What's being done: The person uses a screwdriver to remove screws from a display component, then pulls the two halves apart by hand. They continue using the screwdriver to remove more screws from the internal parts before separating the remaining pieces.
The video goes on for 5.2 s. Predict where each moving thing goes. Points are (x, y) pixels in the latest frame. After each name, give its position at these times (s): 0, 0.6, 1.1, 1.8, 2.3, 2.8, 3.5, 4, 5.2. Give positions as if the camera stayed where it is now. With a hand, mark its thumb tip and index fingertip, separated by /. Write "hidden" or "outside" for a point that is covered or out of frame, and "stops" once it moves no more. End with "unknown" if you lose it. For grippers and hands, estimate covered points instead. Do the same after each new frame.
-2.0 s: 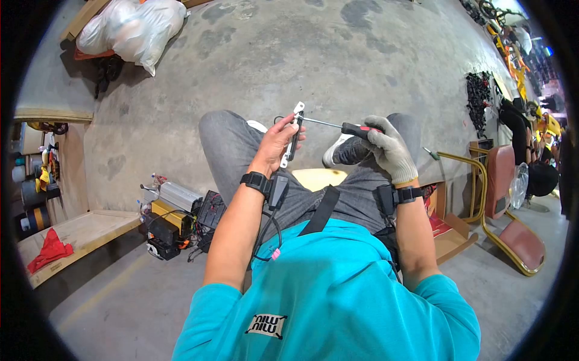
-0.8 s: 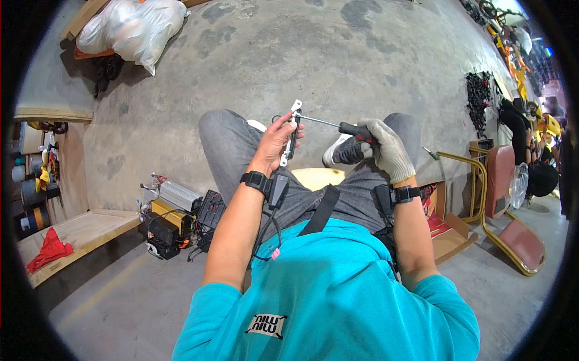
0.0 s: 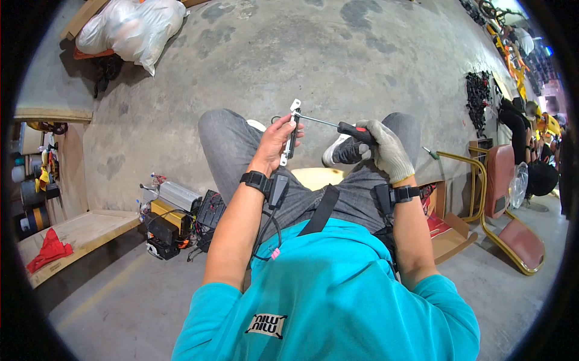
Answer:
red and black screwdriver: (344, 128) (346, 127) (346, 127) (350, 121) (329, 112) (320, 110) (327, 114) (327, 115) (310, 119)
black oval display cover: (293, 136) (294, 137) (295, 136) (294, 134) (300, 137) (301, 137) (304, 141) (299, 141) (300, 152)
left hand: (293, 123)/(294, 116) (294, 124)/(296, 119) (295, 124)/(297, 120) (292, 122)/(296, 119) (305, 130)/(297, 120) (308, 135)/(294, 119) (305, 135)/(297, 123) (302, 125)/(298, 123) (307, 133)/(304, 128)
right hand: (370, 130)/(361, 126) (373, 122)/(363, 122) (369, 127)/(361, 122) (375, 124)/(364, 121) (312, 121)/(315, 126) (309, 122)/(312, 122) (316, 127)/(320, 127) (317, 128)/(319, 128) (314, 132)/(317, 122)

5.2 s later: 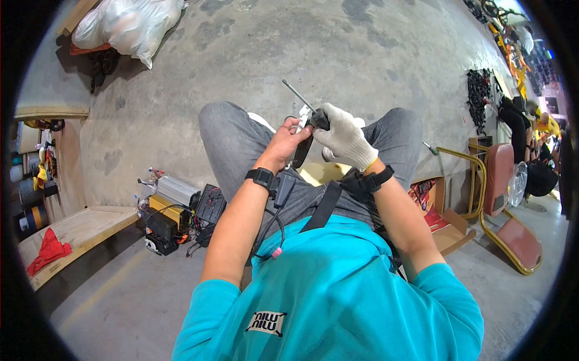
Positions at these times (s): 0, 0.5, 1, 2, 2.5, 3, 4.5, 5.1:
red and black screwdriver: (315, 114) (316, 117) (318, 114) (355, 90) (363, 99) (352, 105) (370, 112) (371, 111)
white display module: (299, 129) (297, 132) (299, 131) (284, 127) (275, 129) (277, 130) (294, 125) (294, 124)
black oval display cover: (303, 147) (303, 146) (306, 143) (295, 128) (285, 127) (287, 129) (337, 108) (337, 105)
left hand: (311, 128)/(307, 123) (309, 129)/(309, 123) (316, 135)/(311, 125) (289, 111)/(295, 114) (278, 110)/(284, 115) (279, 113)/(289, 114) (287, 112)/(305, 115) (298, 130)/(305, 118)
right hand: (319, 128)/(322, 117) (320, 129)/(321, 116) (321, 131)/(324, 116) (340, 98)/(343, 99) (351, 101)/(350, 104) (338, 110)/(338, 110) (362, 105)/(360, 105) (362, 106)/(360, 103)

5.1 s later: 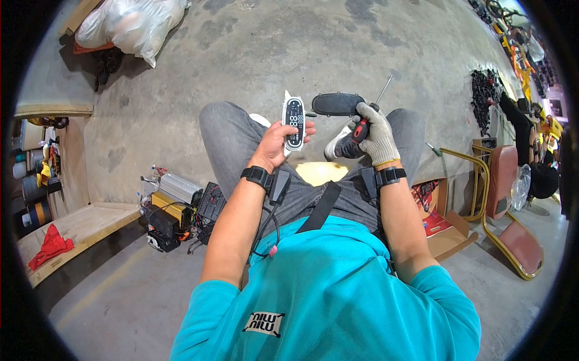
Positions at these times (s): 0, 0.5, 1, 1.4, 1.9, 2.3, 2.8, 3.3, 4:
red and black screwdriver: (371, 110) (368, 110) (356, 114) (352, 115) (347, 121) (347, 118) (347, 118) (349, 118) (344, 119)
white display module: (293, 123) (291, 123) (297, 127) (303, 130) (304, 137) (305, 133) stops
black oval display cover: (337, 105) (332, 113) (324, 130) (319, 134) (315, 142) stops
left hand: (297, 129)/(305, 117) (289, 115)/(302, 117) (291, 112)/(307, 117) (298, 116)/(318, 123) (300, 122)/(325, 136) (319, 142)/(324, 133) (318, 144)/(322, 133) stops
right hand: (362, 105)/(360, 103) (356, 108)/(352, 102) (345, 114)/(340, 112) (339, 117)/(334, 115) (334, 125)/(327, 123) (333, 122)/(329, 118) (334, 120)/(332, 116) (336, 120)/(333, 116) (333, 121)/(328, 118)

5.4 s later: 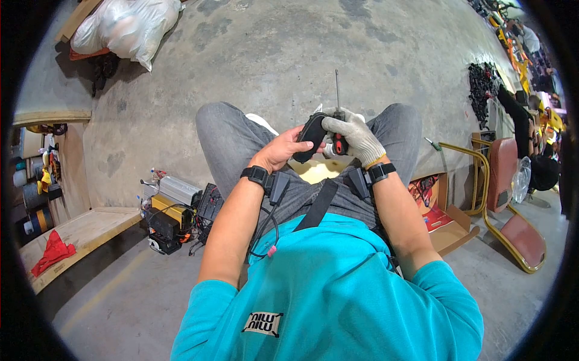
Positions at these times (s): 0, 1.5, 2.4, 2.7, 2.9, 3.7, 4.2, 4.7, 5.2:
red and black screwdriver: (339, 116) (329, 122) (328, 130) (325, 126) (325, 121) (326, 108) (323, 100) (320, 101) (326, 91)
white display module: (303, 132) (295, 141) (281, 130) (278, 129) (276, 129) (279, 128) (280, 122) stops
black oval display cover: (310, 137) (303, 143) (288, 130) (285, 128) (283, 129) (287, 132) (289, 128) stops
left hand: (315, 144)/(320, 132) (307, 124)/(314, 129) (290, 122)/(292, 116) (285, 123)/(287, 114) (285, 123)/(286, 115) (287, 129)/(290, 121) (290, 127)/(292, 121) (292, 127)/(284, 116) (290, 123)/(296, 115)
right hand: (326, 121)/(320, 116) (315, 123)/(313, 127) (321, 133)/(321, 133) (321, 131)/(321, 134) (323, 127)/(326, 134) (326, 112)/(330, 109) (321, 102)/(326, 101) (319, 101)/(322, 104) (332, 94)/(332, 91)

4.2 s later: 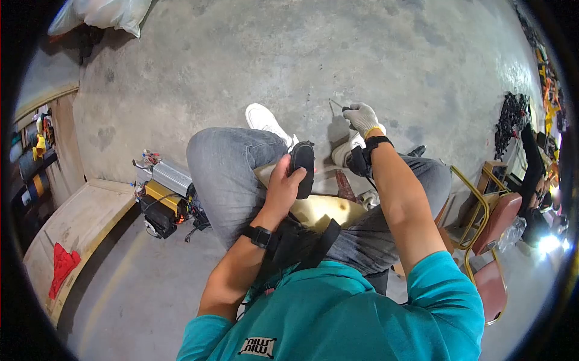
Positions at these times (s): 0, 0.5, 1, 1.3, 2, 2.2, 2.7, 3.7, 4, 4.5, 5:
red and black screwdriver: (346, 109) (343, 109) (358, 134) (361, 197) (358, 224) stops
white display module: (292, 158) (294, 159) (293, 160) (294, 161) (295, 166) (294, 166) (293, 166) (290, 168) (293, 169) stops
left hand: (303, 170)/(307, 157) (305, 170)/(297, 146) (304, 162)/(312, 151) (305, 159)/(312, 150) (312, 170)/(316, 156) (312, 171)/(316, 157) (311, 171)/(314, 164) stops
right hand: (344, 114)/(349, 110) (341, 110)/(344, 112) (365, 145)/(365, 130) (369, 218)/(370, 192) (365, 243)/(367, 215) (365, 243)/(366, 218) (368, 239)/(365, 218) stops

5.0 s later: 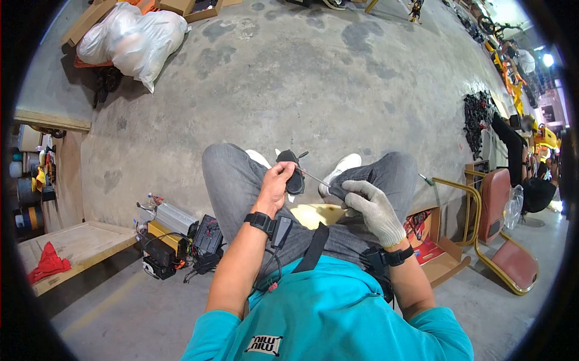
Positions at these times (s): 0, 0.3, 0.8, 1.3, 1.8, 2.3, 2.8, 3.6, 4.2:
red and black screwdriver: (336, 191) (336, 191) (337, 188) (340, 188) (345, 188) (344, 182) (351, 176) (355, 173) (358, 169)
left hand: (291, 164)/(296, 165) (292, 164)/(296, 166) (296, 166)/(299, 168) (297, 167)/(300, 169) (299, 168)/(300, 171) (297, 167)/(300, 170) (294, 162)/(295, 152) (280, 156)/(300, 153) (290, 159)/(301, 154)
right hand: (351, 197)/(346, 188) (351, 197)/(345, 189) (355, 192)/(352, 185) (356, 196)/(353, 188) (361, 191)/(357, 183) (366, 184)/(367, 172) (372, 184)/(372, 173) (375, 182)/(376, 170) (377, 178)/(379, 166)

